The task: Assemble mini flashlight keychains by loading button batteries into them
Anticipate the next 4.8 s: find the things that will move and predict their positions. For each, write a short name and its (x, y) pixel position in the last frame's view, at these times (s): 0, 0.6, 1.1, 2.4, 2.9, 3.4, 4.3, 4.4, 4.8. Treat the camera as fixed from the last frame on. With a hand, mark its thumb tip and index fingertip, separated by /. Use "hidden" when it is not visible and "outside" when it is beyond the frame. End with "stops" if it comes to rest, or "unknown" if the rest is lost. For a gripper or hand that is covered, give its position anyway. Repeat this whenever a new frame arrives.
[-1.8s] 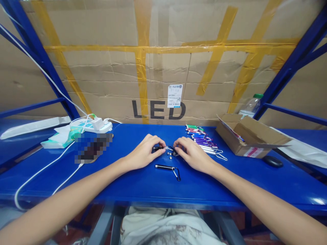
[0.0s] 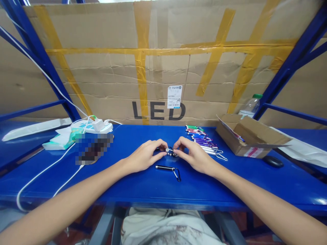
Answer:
left hand: (167, 153)/(167, 150) (168, 157)/(170, 154) (170, 159)/(170, 156) (165, 151)/(167, 150) (164, 153)/(166, 150) (166, 155)/(168, 152) (170, 158)/(171, 156) (170, 158)/(171, 155) (167, 154)/(168, 152)
right hand: (174, 150)/(175, 151) (173, 151)/(172, 151) (169, 154)/(171, 151) (171, 158)/(169, 160) (170, 157)/(170, 159) (174, 148)/(172, 149) (170, 153)/(170, 152) (170, 152)/(170, 151) (174, 153)/(169, 152)

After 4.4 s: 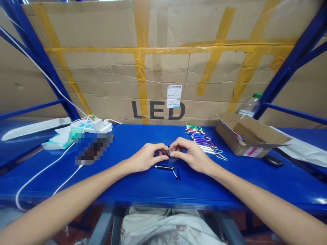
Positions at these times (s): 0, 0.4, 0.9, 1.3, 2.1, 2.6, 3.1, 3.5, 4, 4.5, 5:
left hand: (169, 157)/(170, 155) (166, 154)/(168, 152) (166, 154)/(167, 152) (167, 155)/(168, 153) (166, 152)/(167, 150) (167, 154)/(170, 152) (167, 150)/(168, 151) (170, 151)/(166, 153) (169, 145)/(168, 156) (167, 154)/(163, 154) (166, 152)/(165, 152)
right hand: (170, 152)/(169, 151) (174, 153)/(168, 152) (172, 157)/(171, 157) (172, 150)/(172, 151) (175, 154)/(173, 155) (174, 146)/(172, 147) (175, 147)/(172, 144) (174, 150)/(169, 147) (175, 148)/(173, 150) (170, 151)/(173, 145) (170, 148)/(172, 148)

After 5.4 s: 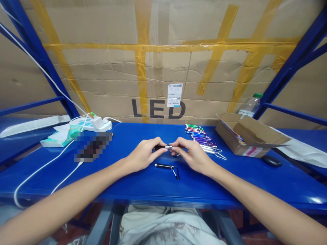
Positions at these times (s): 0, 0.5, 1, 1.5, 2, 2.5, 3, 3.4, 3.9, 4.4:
left hand: (167, 149)/(166, 149) (171, 150)/(167, 151) (166, 154)/(163, 156) (165, 152)/(167, 152) (167, 150)/(166, 149) (167, 151)/(167, 151) (166, 154)/(167, 153) (167, 149)/(166, 150) stops
right hand: (172, 147)/(172, 150) (174, 149)/(174, 153) (169, 150)/(176, 156) (171, 150)/(175, 153) (171, 148)/(174, 148) (172, 149)/(173, 153) (170, 151)/(174, 154) (172, 150)/(172, 156) (176, 149)/(176, 153) (177, 152)/(178, 157)

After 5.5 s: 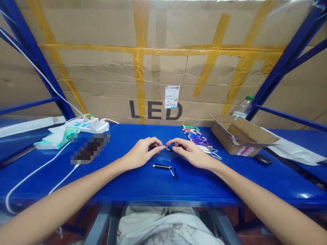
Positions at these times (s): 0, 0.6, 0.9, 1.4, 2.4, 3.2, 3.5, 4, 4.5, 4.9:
left hand: (164, 147)/(163, 148) (164, 147)/(163, 149) (165, 147)/(163, 149) (165, 147)/(163, 149) (165, 148)/(164, 149) (166, 153)/(166, 151) (167, 154)/(167, 152) (167, 154)/(167, 153) stops
right hand: (171, 147)/(166, 146) (172, 146)/(170, 139) (173, 143)/(174, 150) (173, 143)/(174, 147) (172, 144)/(175, 152) (170, 152)/(176, 157) (170, 152)/(177, 158) (170, 153)/(177, 158) (170, 153)/(178, 159) (169, 154)/(175, 161)

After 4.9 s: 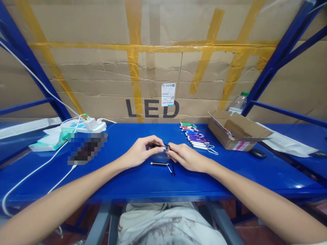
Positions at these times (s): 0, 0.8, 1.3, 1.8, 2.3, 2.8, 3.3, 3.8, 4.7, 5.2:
black mini flashlight body: (157, 146) (157, 157) (157, 160) stops
flashlight cap with black carabiner: (168, 148) (168, 155) (170, 160) stops
left hand: (164, 149)/(163, 147) (165, 158)/(162, 157) (161, 149)/(161, 148) (157, 146)/(157, 146) (159, 144)/(161, 141) (161, 147)/(164, 146) (161, 147)/(164, 144) (161, 147)/(165, 145) (163, 150)/(166, 149) (159, 145)/(161, 143)
right hand: (166, 151)/(173, 158) (175, 148)/(170, 153) (172, 149)/(170, 154) (169, 150)/(167, 150) (168, 147)/(164, 142) (168, 147)/(167, 149) (169, 146)/(168, 150) (168, 145)/(167, 149) (169, 147)/(170, 151) (168, 147)/(165, 148)

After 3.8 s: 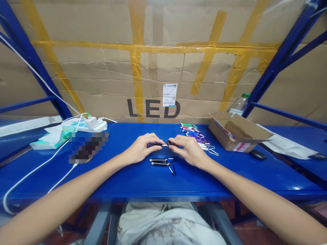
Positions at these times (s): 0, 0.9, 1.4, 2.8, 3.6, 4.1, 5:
black mini flashlight body: (157, 144) (159, 149) (157, 142) (153, 145) (151, 142) (151, 139) (153, 140)
flashlight cap with black carabiner: (169, 143) (169, 146) (167, 150) stops
left hand: (162, 147)/(166, 145) (164, 150)/(167, 149) (160, 145)/(162, 143) (159, 147)/(159, 148) (156, 144)/(154, 144) (156, 141)/(156, 140) (158, 142)/(157, 141)
right hand: (169, 145)/(168, 149) (170, 147)/(170, 151) (169, 147)/(166, 148) (169, 148)/(173, 153) (169, 145)/(175, 152) (168, 147)/(166, 147) (167, 153)/(158, 147)

